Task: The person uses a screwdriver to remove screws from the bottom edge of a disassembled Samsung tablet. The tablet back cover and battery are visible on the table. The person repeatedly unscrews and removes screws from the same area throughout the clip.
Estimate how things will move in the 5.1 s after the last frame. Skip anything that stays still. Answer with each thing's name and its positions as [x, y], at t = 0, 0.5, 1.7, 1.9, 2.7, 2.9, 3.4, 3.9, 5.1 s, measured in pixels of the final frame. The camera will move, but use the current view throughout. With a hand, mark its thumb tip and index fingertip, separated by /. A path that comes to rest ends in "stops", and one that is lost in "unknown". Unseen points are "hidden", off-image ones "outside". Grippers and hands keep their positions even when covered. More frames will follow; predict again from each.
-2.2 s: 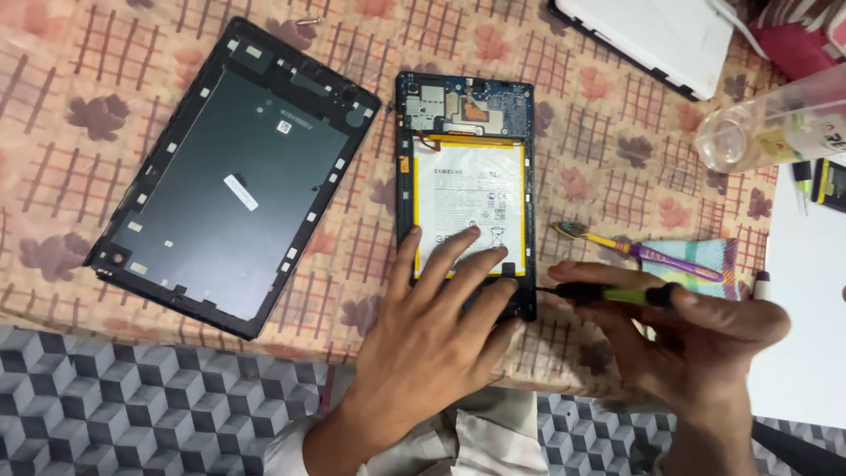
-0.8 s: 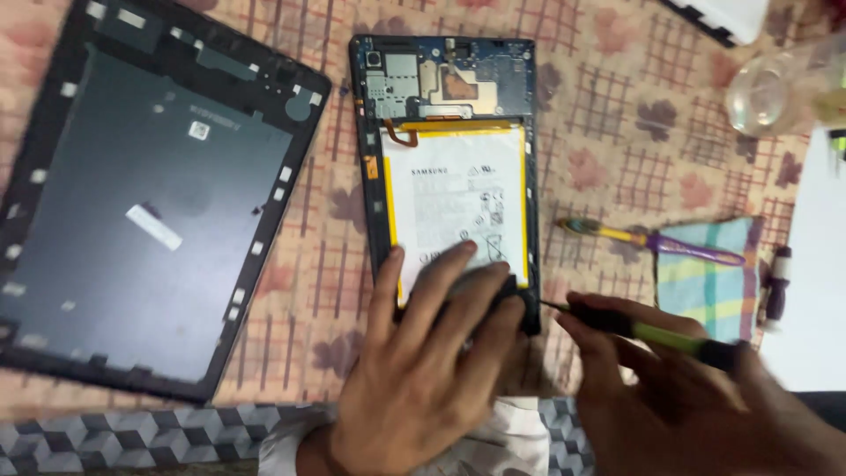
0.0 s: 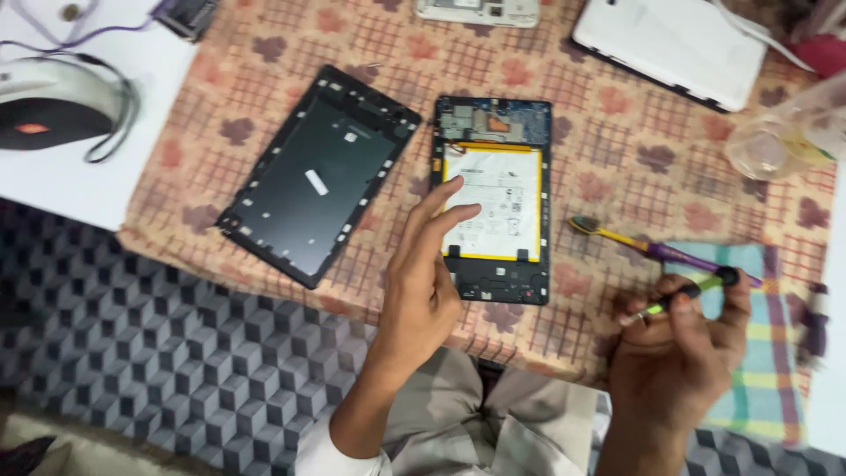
black and green screwdriver: [685, 294] [679, 302] [432, 239] [430, 240] [432, 236] [440, 236] [529, 272] [630, 303] [628, 324]
left hand: [435, 278]/[474, 211] [415, 298]/[416, 218] [419, 324]/[416, 336] [425, 333]/[417, 342] [423, 341]/[416, 351] [422, 341]/[415, 350] [420, 341]/[414, 348] [428, 281]/[443, 285] [501, 324]/[458, 206]
right hand: [690, 311]/[727, 291] [673, 317]/[716, 285] [432, 244]/[440, 236] [430, 245]/[436, 235] [430, 240]/[439, 231] [439, 242]/[446, 233] [533, 276]/[538, 275] [641, 317]/[640, 323] [648, 334]/[648, 344]

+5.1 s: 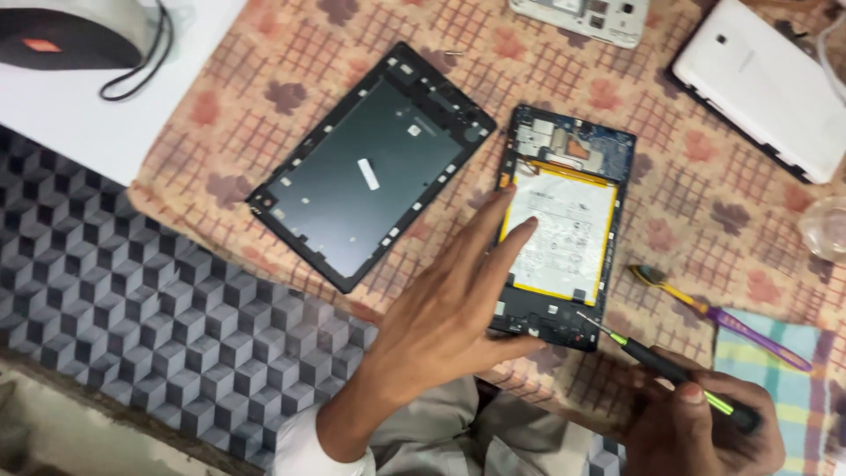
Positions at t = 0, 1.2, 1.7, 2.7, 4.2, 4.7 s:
black and green screwdriver: [671, 373] [666, 393] [676, 406] [681, 407] [701, 438] [679, 438]
left hand: [540, 351]/[524, 219] [534, 324]/[539, 240] [539, 325]/[536, 221] [544, 372]/[530, 224] [545, 382]/[550, 285] [546, 372]/[549, 285]
right hand: [694, 389]/[688, 397] [677, 397]/[683, 407] [690, 406]/[698, 418] [691, 401]/[696, 418] [685, 417]/[700, 421] [671, 432]/outside

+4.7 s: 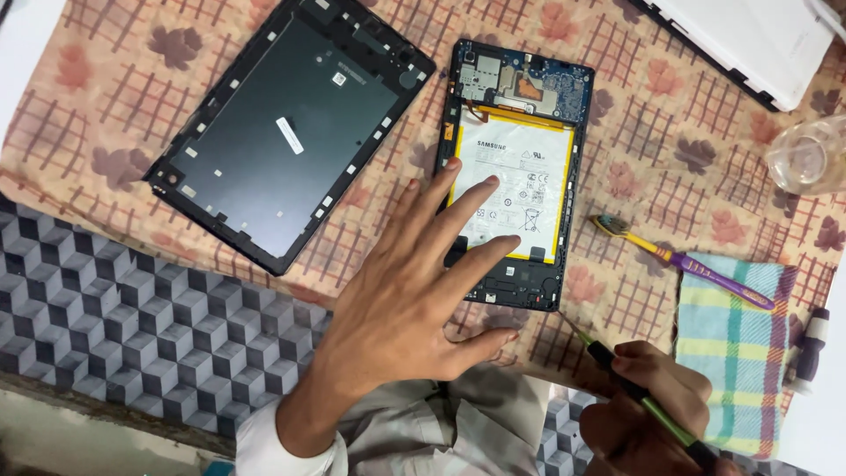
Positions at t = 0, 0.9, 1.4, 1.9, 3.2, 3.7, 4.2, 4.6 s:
black and green screwdriver: [641, 394] [629, 389] [674, 364] [676, 355] [662, 323] [621, 332] [616, 348] [572, 363]
left hand: [505, 338]/[506, 245] [506, 352]/[511, 268] [571, 340]/[570, 281] [589, 325]/[591, 305] [559, 289]/[579, 278] [523, 286]/[516, 264] [516, 281]/[504, 239] [501, 303]/[475, 262]
right hand: [633, 384]/[711, 437] [618, 378]/[641, 367] [681, 381]/[672, 370] [690, 340]/[654, 341] [680, 325]/[723, 311] [636, 342]/[652, 355] [628, 363]/[656, 377] [599, 390]/[615, 358]

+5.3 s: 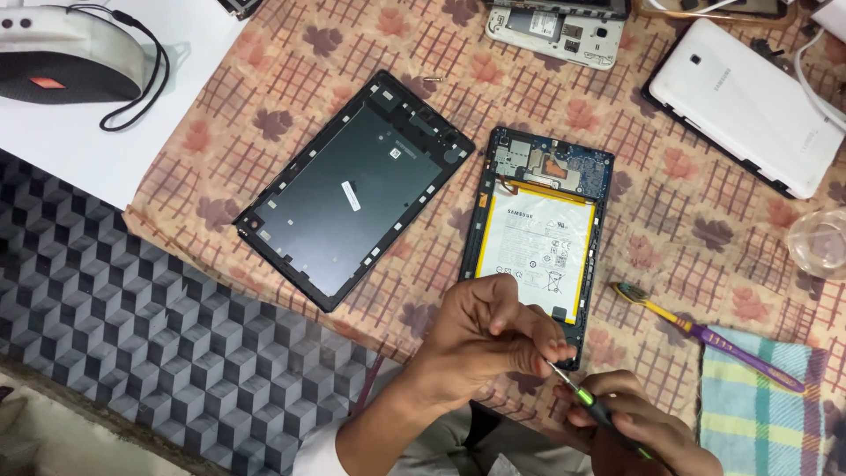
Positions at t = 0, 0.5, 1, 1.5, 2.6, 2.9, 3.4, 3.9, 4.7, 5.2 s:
black and green screwdriver: [608, 418] [629, 433] [642, 441] [671, 457] [657, 439] [662, 426] [662, 376] [636, 359] [621, 368] [618, 364]
left hand: [542, 355]/[500, 331] [555, 354]/[508, 346] [558, 354]/[539, 323] [529, 310]/[509, 286] [529, 316]/[506, 301] [534, 319]/[511, 305] [540, 329]/[521, 310] stops
right hand: [634, 457]/[622, 410] [627, 447]/[636, 417] [660, 449]/[649, 428] [655, 412]/[659, 431] [649, 396]/[637, 415] [626, 366]/[627, 375] [596, 339]/[639, 345] [592, 362]/[687, 347] [586, 386]/[608, 350] [592, 388]/[626, 355]

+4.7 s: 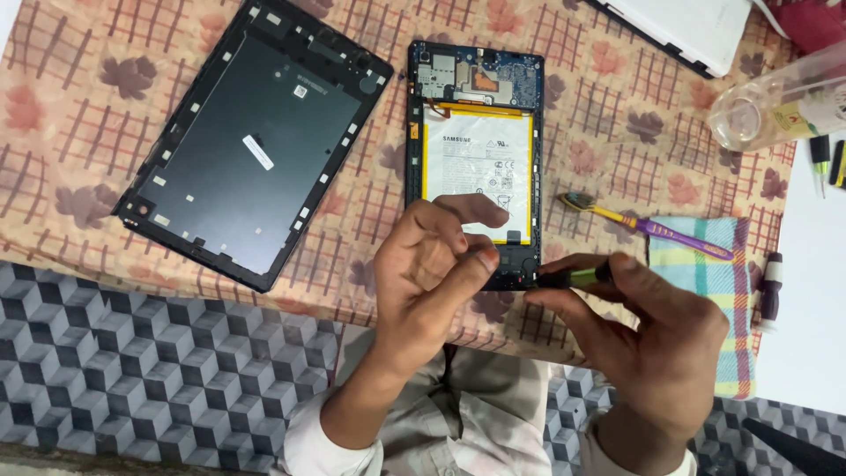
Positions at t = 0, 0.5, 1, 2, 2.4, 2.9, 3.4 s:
black and green screwdriver: [579, 276] [576, 273] [578, 281] [583, 277] [599, 266] [611, 262] [618, 267]
left hand: [484, 256]/[462, 244] [489, 260]/[467, 245] [488, 261]/[467, 247] [473, 276]/[473, 286] [429, 452]/[455, 457] [305, 450]/[290, 444] [423, 402]/[395, 413]
right hand: [546, 303]/[565, 262] [553, 304]/[583, 263] [556, 299]/[610, 257] [553, 306]/[616, 263] [559, 289]/[656, 259] [571, 282]/[675, 251] [571, 281]/[663, 241]

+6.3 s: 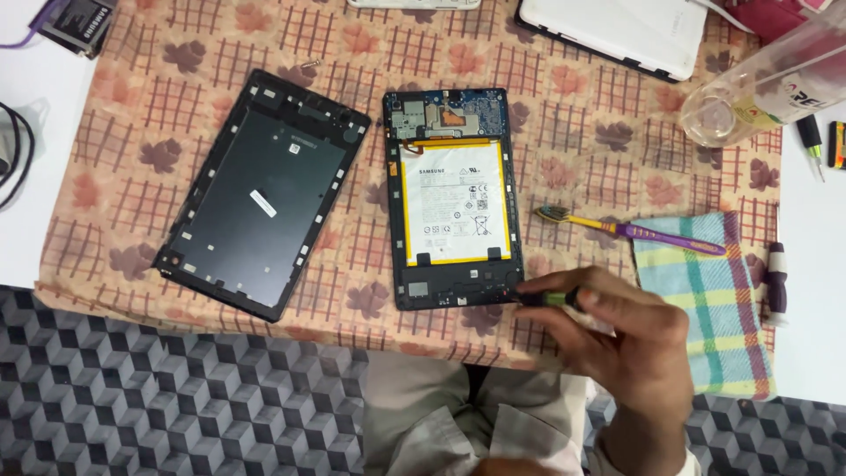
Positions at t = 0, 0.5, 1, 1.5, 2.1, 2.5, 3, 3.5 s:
left hand: outside [392, 332]/[372, 340] [304, 438]/[229, 337] [265, 419]/[236, 314] [356, 289]/[292, 290] [406, 278]/[369, 277] [402, 277]/[364, 268] [398, 281]/[361, 275]
right hand: [533, 317]/[563, 268] [531, 315]/[541, 269] [521, 312]/[577, 288] [562, 291]/[579, 248] [529, 311]/[543, 277] [545, 319]/[548, 279] [541, 310]/[616, 305] [552, 320]/[569, 293]

